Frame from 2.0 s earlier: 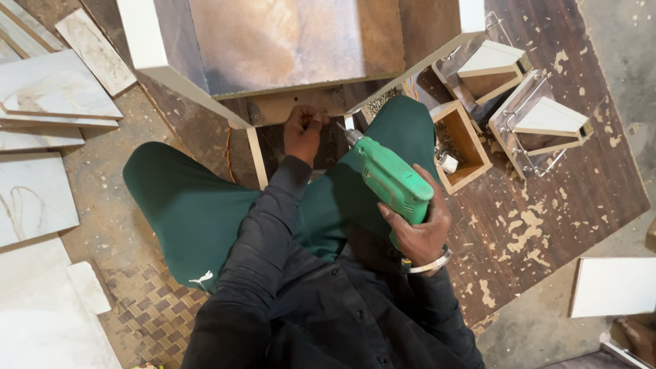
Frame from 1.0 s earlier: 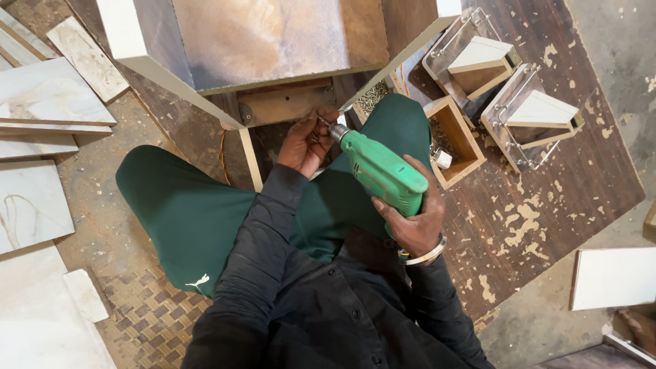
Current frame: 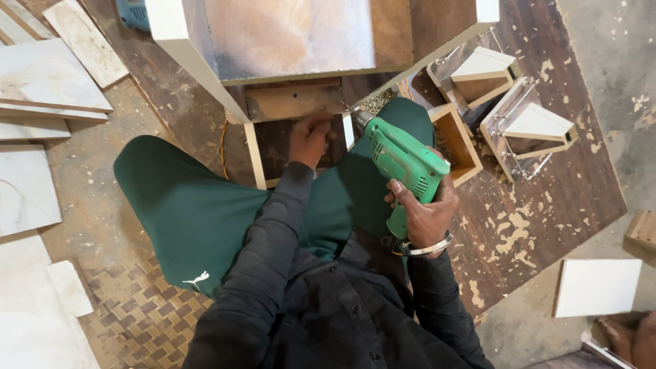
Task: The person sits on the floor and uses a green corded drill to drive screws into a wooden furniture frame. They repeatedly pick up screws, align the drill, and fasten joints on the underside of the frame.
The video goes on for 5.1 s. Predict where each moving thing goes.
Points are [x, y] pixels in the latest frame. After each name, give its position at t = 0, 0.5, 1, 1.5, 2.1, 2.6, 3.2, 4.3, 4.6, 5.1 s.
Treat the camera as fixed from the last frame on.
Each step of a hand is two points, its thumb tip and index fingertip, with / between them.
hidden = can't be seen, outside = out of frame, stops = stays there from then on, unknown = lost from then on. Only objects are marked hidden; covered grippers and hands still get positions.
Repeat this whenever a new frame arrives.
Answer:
green corded drill: [406, 164] [413, 162] [404, 163] [396, 163] [390, 162] [381, 162] [377, 155] [372, 174] [367, 151] [397, 207]
left hand: [328, 121]/[329, 113] [362, 112]/[330, 91] [366, 126]/[340, 111] [361, 127]/[344, 106] [353, 131]/[343, 102] [361, 131]/[349, 124] [365, 145]/[353, 132] [362, 152]/[346, 134] [360, 147]/[342, 127] [338, 158]/[338, 138]
right hand: [394, 179]/[422, 150] [401, 182]/[430, 150] [393, 182]/[421, 152] [382, 177]/[417, 147] [377, 178]/[413, 148] [370, 181]/[403, 147] [366, 169]/[396, 133] [375, 186]/[388, 166] [377, 172]/[383, 134] [392, 235]/[425, 196]

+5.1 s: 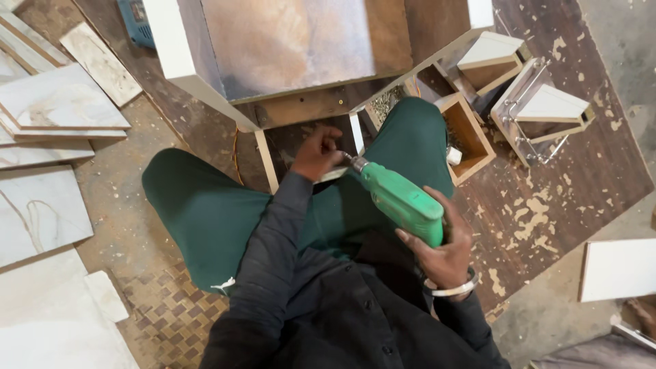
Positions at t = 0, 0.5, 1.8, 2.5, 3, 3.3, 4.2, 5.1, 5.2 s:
green corded drill: [402, 202] [394, 187] [375, 168] [350, 84] [362, 85] [371, 85] hidden hidden hidden
left hand: [341, 156]/[339, 137] [307, 124]/[320, 127] [297, 114]/[309, 115] [288, 70]/[284, 58] [270, 49]/[276, 32] [308, 54]/[293, 36] [215, 34]/[222, 23] [242, 51]/[238, 40] [221, 75]/[213, 65]
right hand: [399, 230]/[429, 189] [388, 210]/[418, 171] [371, 194]/[401, 150] [335, 90]/[339, 71] [322, 28]/outside [337, 11]/outside [329, 49]/[333, 12] [313, 70]/[318, 27] [297, 83]/[302, 41]

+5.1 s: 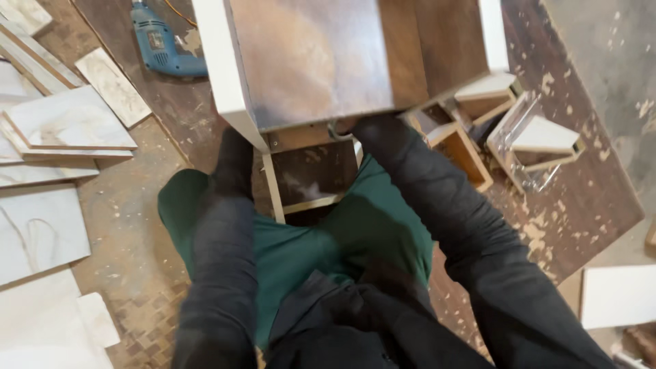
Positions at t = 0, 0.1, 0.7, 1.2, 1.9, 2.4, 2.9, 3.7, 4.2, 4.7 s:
green corded drill: hidden hidden [373, 159] [377, 186] [370, 171] [375, 137] [375, 109] hidden hidden hidden
left hand: [249, 80]/[246, 70] [228, 101]/[220, 92] [285, 157]/[297, 160] [293, 145]/[302, 148] [304, 126]/[308, 128] [328, 94]/[328, 83] [320, 58]/[319, 45] [328, 55]/[329, 46] [323, 73]/[326, 65] [309, 123]/[313, 117]
right hand: [317, 99]/[323, 61] [301, 111]/[307, 73] [373, 180]/[380, 151] [377, 209]/[393, 167] [367, 195]/[392, 152] [364, 152]/[390, 119] [355, 104]/[367, 92] [358, 48]/[371, 12] [369, 50]/[376, 16] [364, 91]/[375, 59]

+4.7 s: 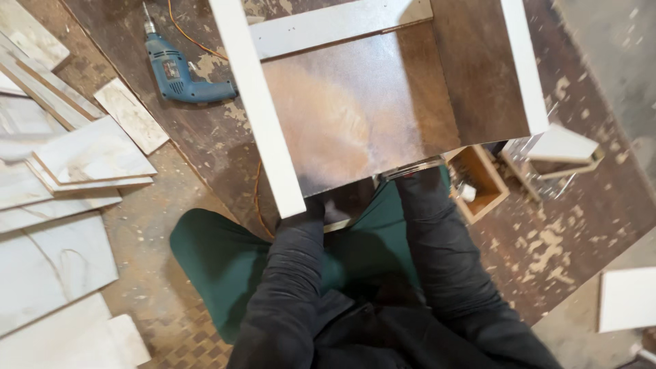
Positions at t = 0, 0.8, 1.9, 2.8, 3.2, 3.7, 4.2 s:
green corded drill: hidden hidden [495, 200] [472, 160] [461, 216] [415, 211] [378, 192]
handful of brass screws: hidden hidden hidden [372, 147] [346, 178] hidden hidden
left hand: [319, 134]/[323, 127] [303, 115]/[309, 108] [354, 159]/[351, 143] [373, 130]/[378, 132] [352, 163]/[355, 159] [320, 160]/[330, 163] [300, 147]/[311, 145]
right hand: [376, 106]/[386, 73] [342, 142]/[354, 116] [498, 212]/[501, 201] [478, 171]/[478, 161] [477, 234]/[470, 214] [418, 233]/[428, 195] [384, 213]/[397, 172]

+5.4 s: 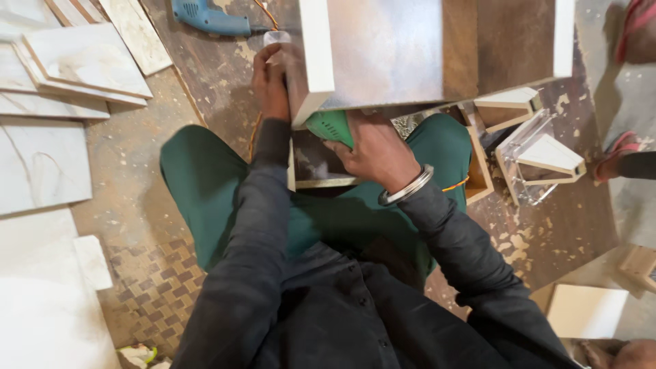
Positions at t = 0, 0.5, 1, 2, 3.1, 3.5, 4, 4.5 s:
green corded drill: [330, 126] [331, 127] [418, 182] [414, 181] [406, 129] [403, 125] [403, 150] [384, 125]
left hand: [270, 70]/[272, 54] [273, 76]/[275, 67] [329, 125]/[340, 133] [349, 118]/[355, 126] [369, 105]/[384, 85] [366, 109]/[375, 109] [361, 136]/[361, 133] [352, 126]/[358, 113]
right hand: [332, 146]/[346, 121] [336, 156]/[343, 110] [414, 203]/[422, 177] [408, 205]/[432, 170] [397, 145]/[431, 112] [393, 143]/[429, 105] [389, 154]/[409, 130] [381, 149]/[399, 124]

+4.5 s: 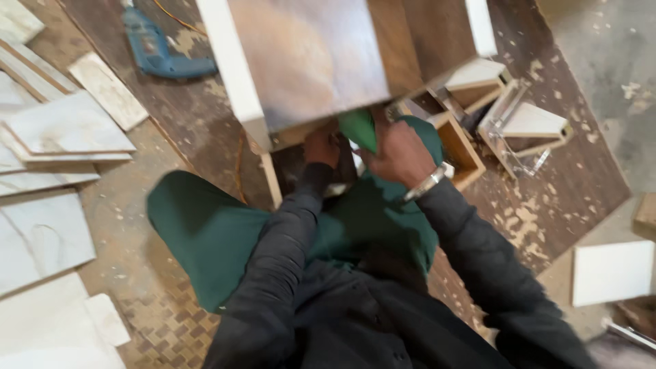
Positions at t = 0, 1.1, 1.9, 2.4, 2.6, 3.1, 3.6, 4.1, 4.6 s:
green corded drill: [358, 129] [459, 217] [455, 196] [420, 199] [393, 181] [363, 162] [331, 109] [337, 110] [343, 101]
left hand: [332, 135]/[336, 122] [365, 125]/[364, 120] [388, 100]/[396, 102] [343, 146]/[352, 145] [317, 137]/[327, 137] [292, 113]/[301, 116] [274, 76]/[275, 72] [282, 63]/[261, 50] [281, 57]/[269, 50]
right hand: [360, 153]/[372, 126] [456, 232]/[455, 224] [455, 208]/[452, 201] [420, 220]/[420, 203] [395, 206]/[397, 185] [365, 185]/[376, 150] [328, 122]/[336, 101] [291, 60]/[286, 23] [307, 50]/[309, 2]

